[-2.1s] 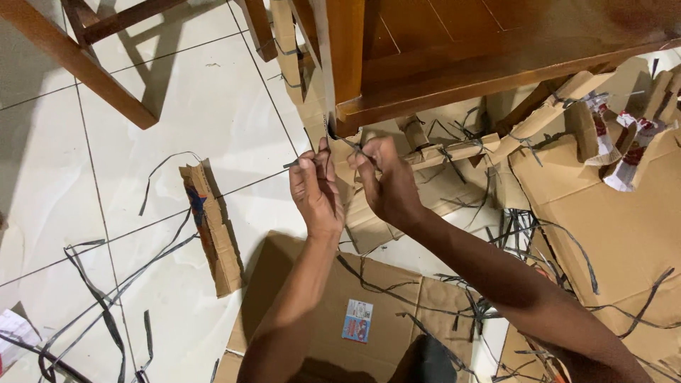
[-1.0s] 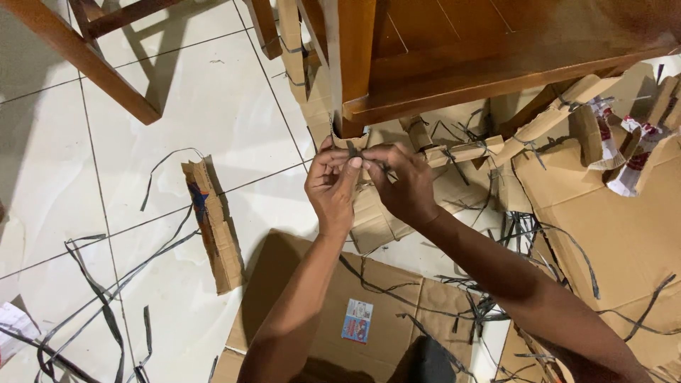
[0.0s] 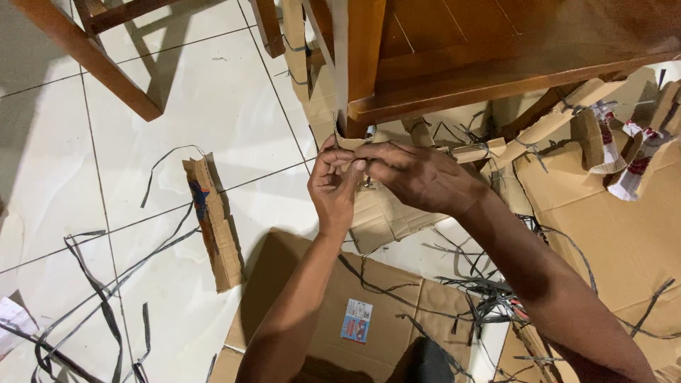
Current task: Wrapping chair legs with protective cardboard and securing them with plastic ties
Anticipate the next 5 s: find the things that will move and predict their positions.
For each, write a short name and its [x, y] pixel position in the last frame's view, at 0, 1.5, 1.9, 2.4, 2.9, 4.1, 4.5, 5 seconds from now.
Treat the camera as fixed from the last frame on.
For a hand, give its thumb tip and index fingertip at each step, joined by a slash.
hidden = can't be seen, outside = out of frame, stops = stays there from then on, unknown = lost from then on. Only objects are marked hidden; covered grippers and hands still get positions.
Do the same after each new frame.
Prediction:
dark grey plastic tie: [360, 156] [348, 150] [344, 150] [348, 149] stops
left hand: [360, 160]/[350, 157] [353, 162]/[345, 154] [339, 154]/[338, 153] [322, 141]/[318, 147] [319, 137]/[316, 144] [323, 154]/[318, 161] [315, 130]/[313, 137] [320, 125]/[317, 132]
right hand: [375, 169]/[370, 170] [354, 152]/[349, 160] [354, 156]/[351, 154] [373, 156]/[373, 156] [364, 175]/[361, 165] [373, 157]/[369, 165] [376, 163]/[371, 173] [367, 166]/[368, 172]

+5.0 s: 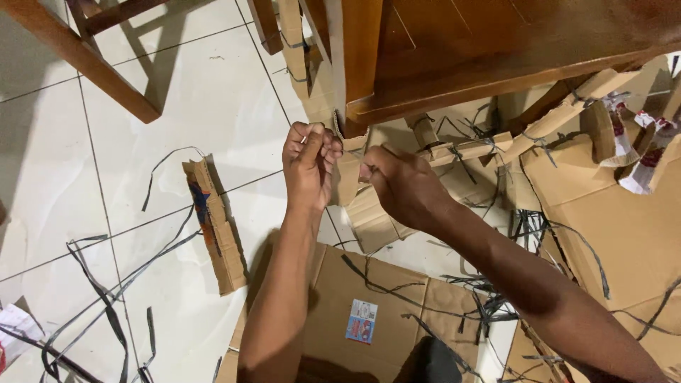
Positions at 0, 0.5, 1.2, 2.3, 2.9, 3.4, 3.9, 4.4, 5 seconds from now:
left hand: [319, 127]/[316, 134] [316, 126]/[316, 132] [336, 176]/[333, 186] [336, 153]/[342, 151] [338, 155]/[343, 152] [340, 155]/[341, 153] [339, 155]/[340, 154] [335, 154]/[339, 152] [334, 159]/[337, 151]
right hand: [368, 169]/[370, 174] [365, 157]/[361, 163] [349, 160]/[344, 154] [355, 159]/[353, 160] [355, 157]/[359, 156] [354, 158]/[358, 156] [355, 161]/[352, 156] stops

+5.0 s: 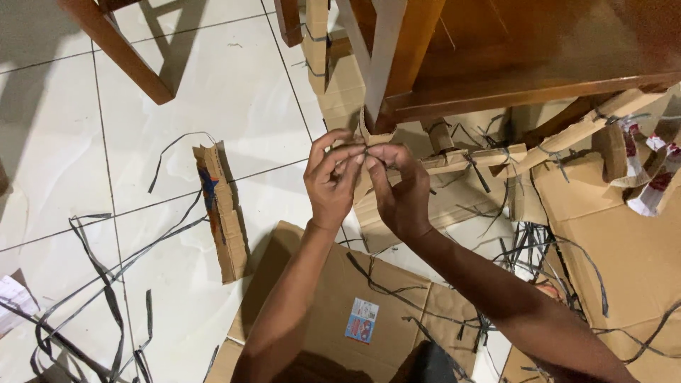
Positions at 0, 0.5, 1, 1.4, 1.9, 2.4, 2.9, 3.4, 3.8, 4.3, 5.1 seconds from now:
left hand: [357, 153]/[361, 146] [360, 152]/[365, 148] [357, 143]/[361, 140] [361, 145]/[363, 140] [359, 147]/[360, 146] [363, 160]/[364, 162] [374, 153]/[375, 151] [374, 155]/[373, 156] [406, 181]/[412, 187] [473, 257]/[467, 259] [461, 265]/[464, 261]
right hand: [374, 158]/[372, 154] [372, 158]/[371, 151] [378, 163]/[382, 160] [379, 167]/[384, 165] [370, 170]/[376, 185] [375, 175]/[381, 190] [373, 172]/[375, 188] [364, 179]/[367, 184] [396, 237]/[398, 237] [518, 252]/[524, 254] [519, 283]/[521, 290]

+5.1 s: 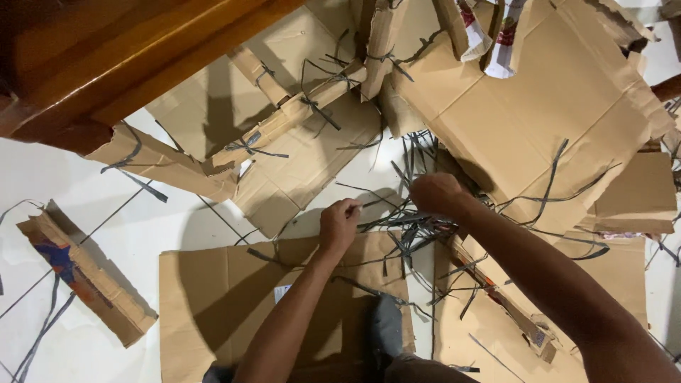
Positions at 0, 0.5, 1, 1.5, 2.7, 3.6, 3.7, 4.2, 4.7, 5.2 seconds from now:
short dark plastic tie: [375, 195] [334, 181] [281, 211] hidden hidden hidden hidden hidden hidden hidden
black plastic tie: hidden hidden hidden hidden hidden hidden hidden hidden [381, 238] [356, 209]
left hand: [357, 209]/[360, 204] [292, 189]/[294, 178] [232, 200]/[227, 194] [302, 212]/[303, 207] [332, 210]/[336, 207] [265, 203]/[273, 202] [272, 205]/[279, 205] [344, 261]/[347, 256] [359, 244]/[360, 239] [323, 212]/[335, 208]
right hand: [419, 198]/[425, 202] [373, 153]/[364, 148] [303, 220]/[308, 220] [396, 219]/[403, 219] [366, 199]/[364, 197] [331, 203]/[329, 203] [359, 184]/[357, 187] [414, 231]/[414, 223] [397, 287]/[400, 282] [373, 235]/[374, 229]

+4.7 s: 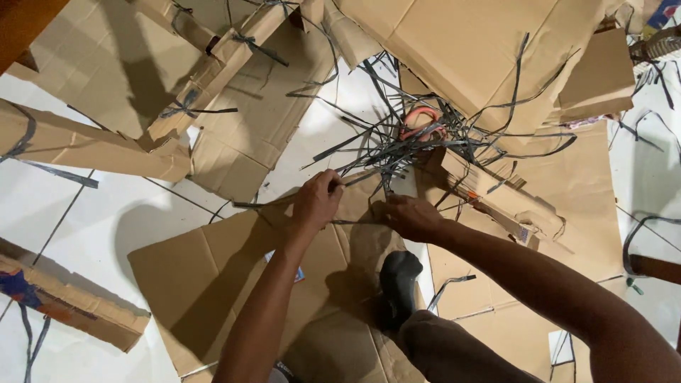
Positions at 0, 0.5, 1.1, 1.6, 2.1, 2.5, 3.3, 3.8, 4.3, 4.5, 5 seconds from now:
black plastic tie: [360, 177] [327, 150] [222, 178] [197, 178] [223, 173] [293, 154] [237, 181] [275, 185] [190, 182] [151, 180] [38, 176]
thin plastic strand: hidden hidden hidden hidden hidden [140, 263] outside stops
left hand: [339, 189]/[339, 183] [292, 160]/[305, 154] [211, 171]/[217, 168] [219, 180]/[213, 172] [189, 191]/[188, 195] [109, 252]/[111, 250] [145, 130]/[71, 122] [148, 129]/[109, 126] [150, 133]/[99, 127] [146, 147]/[80, 127] [159, 171]/[60, 143]
right hand: [386, 221]/[387, 216] [351, 173]/[350, 167] [267, 200]/[264, 204] [238, 185]/[231, 191] [266, 169]/[260, 167] [307, 155]/[313, 158] [261, 195]/[261, 183] [234, 150]/[239, 154] [147, 146]/[155, 141] [123, 183]/[126, 147] [89, 184]/[122, 165]

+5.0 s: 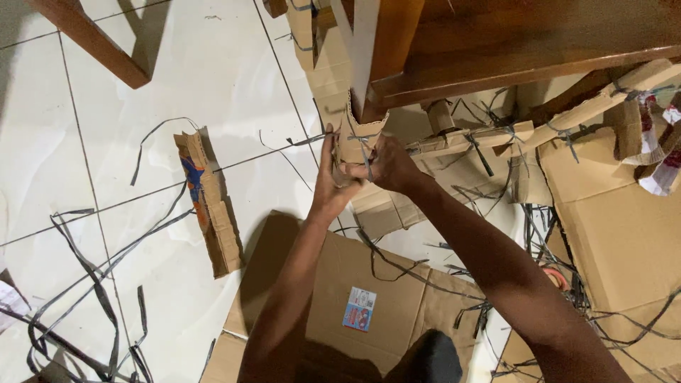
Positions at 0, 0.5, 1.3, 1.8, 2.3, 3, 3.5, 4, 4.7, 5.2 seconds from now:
black plastic tie: [317, 137] [335, 151] [355, 170] [349, 173] [346, 166] stops
left hand: [368, 180]/[336, 126] [329, 151]/[332, 147] [351, 175]/[351, 181] [350, 178]/[349, 179] [343, 175]/[345, 173] [346, 174]/[351, 175] [337, 161]/[344, 171] [350, 165]/[338, 162] [349, 172]/[350, 171] [349, 166]/[351, 176]
right hand: [335, 160]/[361, 164] [344, 168]/[372, 159] [360, 190]/[359, 194] [356, 173]/[365, 185] [348, 169]/[359, 181] [358, 176]/[362, 183] [358, 171]/[369, 184] [358, 165]/[367, 170] [358, 169]/[356, 170] [353, 166]/[361, 172]

